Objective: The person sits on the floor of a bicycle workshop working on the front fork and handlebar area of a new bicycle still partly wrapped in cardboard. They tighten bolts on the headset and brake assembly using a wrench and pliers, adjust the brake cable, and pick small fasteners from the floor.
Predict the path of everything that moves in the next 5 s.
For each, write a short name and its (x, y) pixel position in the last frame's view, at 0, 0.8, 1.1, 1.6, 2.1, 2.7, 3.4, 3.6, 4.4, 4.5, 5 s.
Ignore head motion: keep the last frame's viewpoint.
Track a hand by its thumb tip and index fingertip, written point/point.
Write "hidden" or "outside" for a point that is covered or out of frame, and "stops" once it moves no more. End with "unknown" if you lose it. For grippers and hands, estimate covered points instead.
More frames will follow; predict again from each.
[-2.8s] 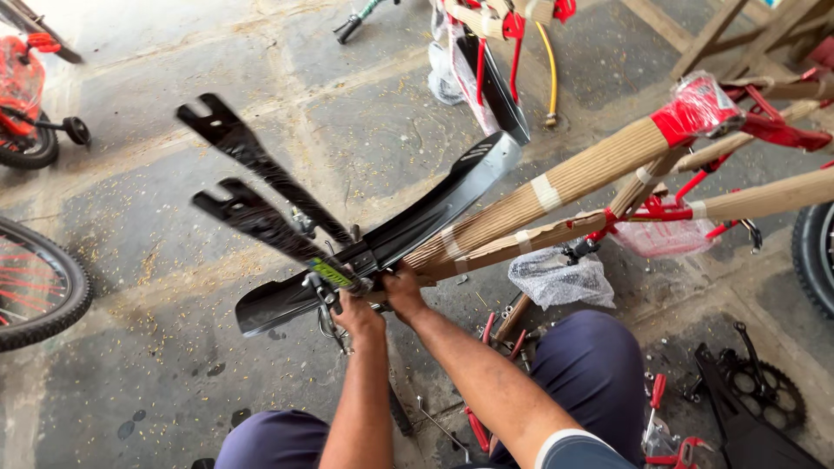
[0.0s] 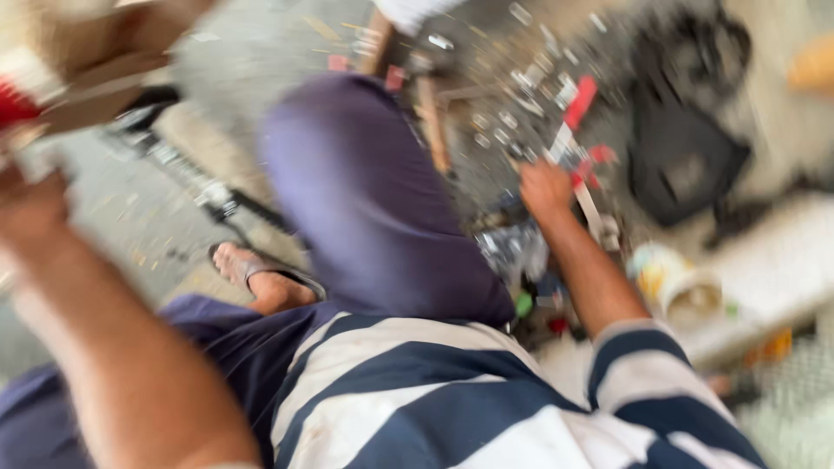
black bicycle fork with mudguard and brake: hidden outside outside (6, 10) (8, 7) (1, 6) outside outside outside stops
small metal wrench: (521, 163) (75, 69) (120, 62) (89, 38) (106, 42) (101, 31) hidden hidden hidden hidden hidden
left hand: outside outside/(16, 60) (8, 46)/(52, 56) (3, 39)/(44, 44) (14, 49)/(43, 54) (18, 43)/(55, 60) outside/(32, 52) outside/(21, 47) outside/(21, 52) outside/(19, 53) outside/(38, 52)
right hand: (524, 173)/(527, 174) (114, 54)/(98, 36) (49, 15)/outside (40, 12)/outside (58, 15)/outside (66, 4)/outside outside outside outside (45, 0)/outside (40, 18)/outside

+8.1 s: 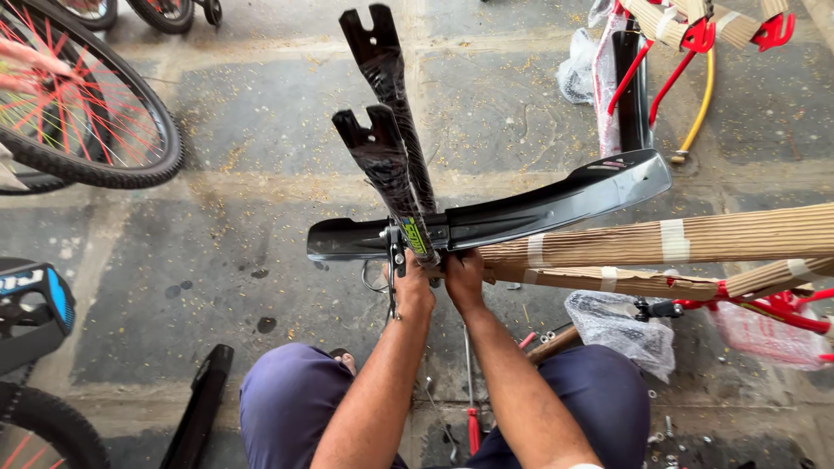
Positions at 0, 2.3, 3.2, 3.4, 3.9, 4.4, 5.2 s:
black bicycle fork with mudguard and brake: (414, 236) (400, 244) stops
left hand: (415, 244)/(418, 248) (431, 372)/(430, 360) (487, 336)/(486, 321) (467, 331)/(465, 320) (453, 343)/(447, 337) (463, 358)/(455, 344) (445, 345)/(437, 331)
right hand: (448, 243)/(443, 244) (549, 338)/(565, 348) outside outside outside outside outside

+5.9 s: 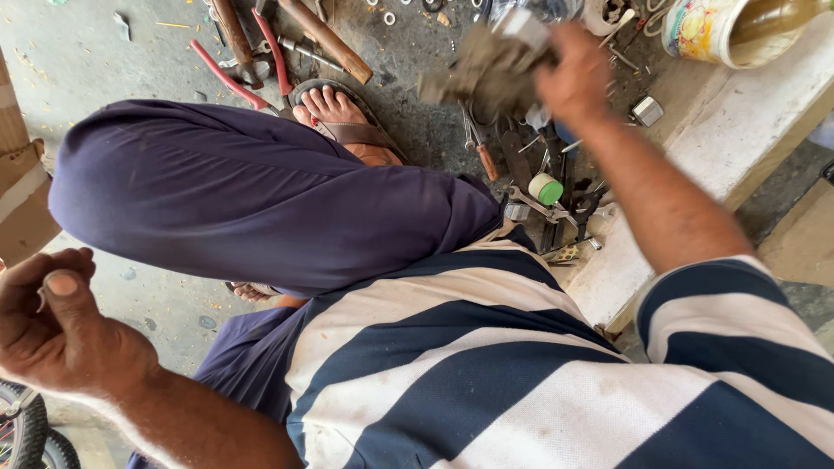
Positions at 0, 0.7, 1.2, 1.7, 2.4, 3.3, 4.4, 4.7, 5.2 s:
long silver ring spanner: (468, 146) (492, 139) hidden hidden outside (188, 119) (34, 117) (23, 139) (7, 124)
dirty olive-brown rag: (489, 72) (509, 43) (509, 43) (509, 43) (509, 43) (509, 43) (509, 43) hidden hidden
left hand: (71, 288)/(60, 272) (67, 280)/(69, 276) (111, 233)/(98, 218) (73, 234)/(62, 210) (139, 255)/(2, 264) outside outside outside outside
right hand: (541, 70)/(542, 42) (480, 150)/(487, 134) (442, 125)/(446, 115) (432, 60)/(438, 55) (163, 35)/(154, 18) (201, 126)/(197, 104) (82, 133)/(35, 104) (10, 153)/outside outside

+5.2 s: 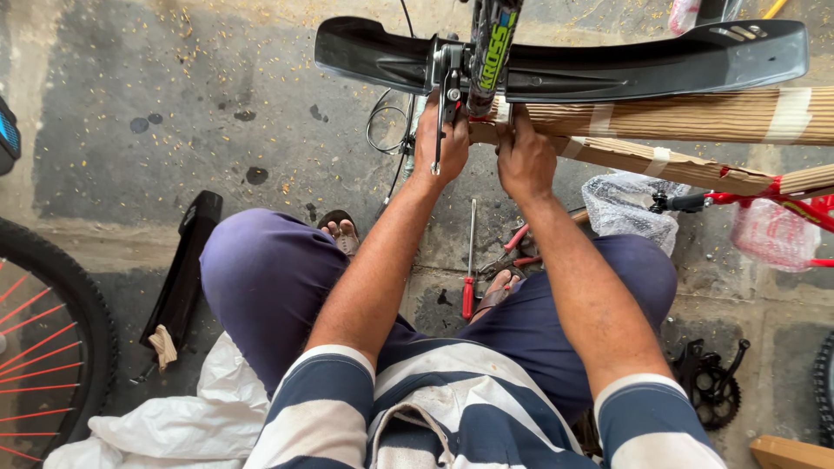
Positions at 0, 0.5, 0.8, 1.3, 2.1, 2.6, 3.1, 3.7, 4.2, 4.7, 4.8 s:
black bicycle fork with mudguard and brake: (490, 68) (495, 70) (499, 68) (501, 67) (500, 65) (504, 67) (480, 71) (471, 65) stops
long silver ring spanner: (511, 138) (513, 143) (518, 157) (511, 156) (506, 152) (501, 149) (501, 126) (496, 157) (515, 154) (508, 160) (501, 135)
right hand: (501, 124)/(512, 110) (503, 125)/(511, 109) (507, 113)/(505, 118) (514, 109)/(519, 113) (513, 102)/(514, 112) (514, 106)/(510, 114) (505, 109)/(504, 111) (489, 105)/(488, 117) (489, 102)/(485, 117) (493, 110)/(490, 123) (501, 107)/(499, 115)

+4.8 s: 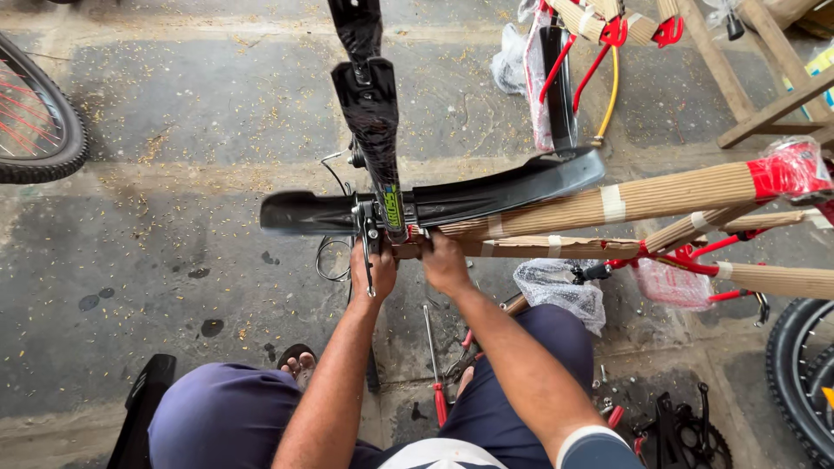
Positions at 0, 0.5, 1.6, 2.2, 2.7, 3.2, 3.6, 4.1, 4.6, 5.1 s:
black bicycle fork with mudguard and brake: (392, 211) (412, 204) (418, 202) stops
long silver ring spanner: (430, 253) (432, 264) (453, 264) (443, 267) (447, 256) (438, 262) (437, 267) stops

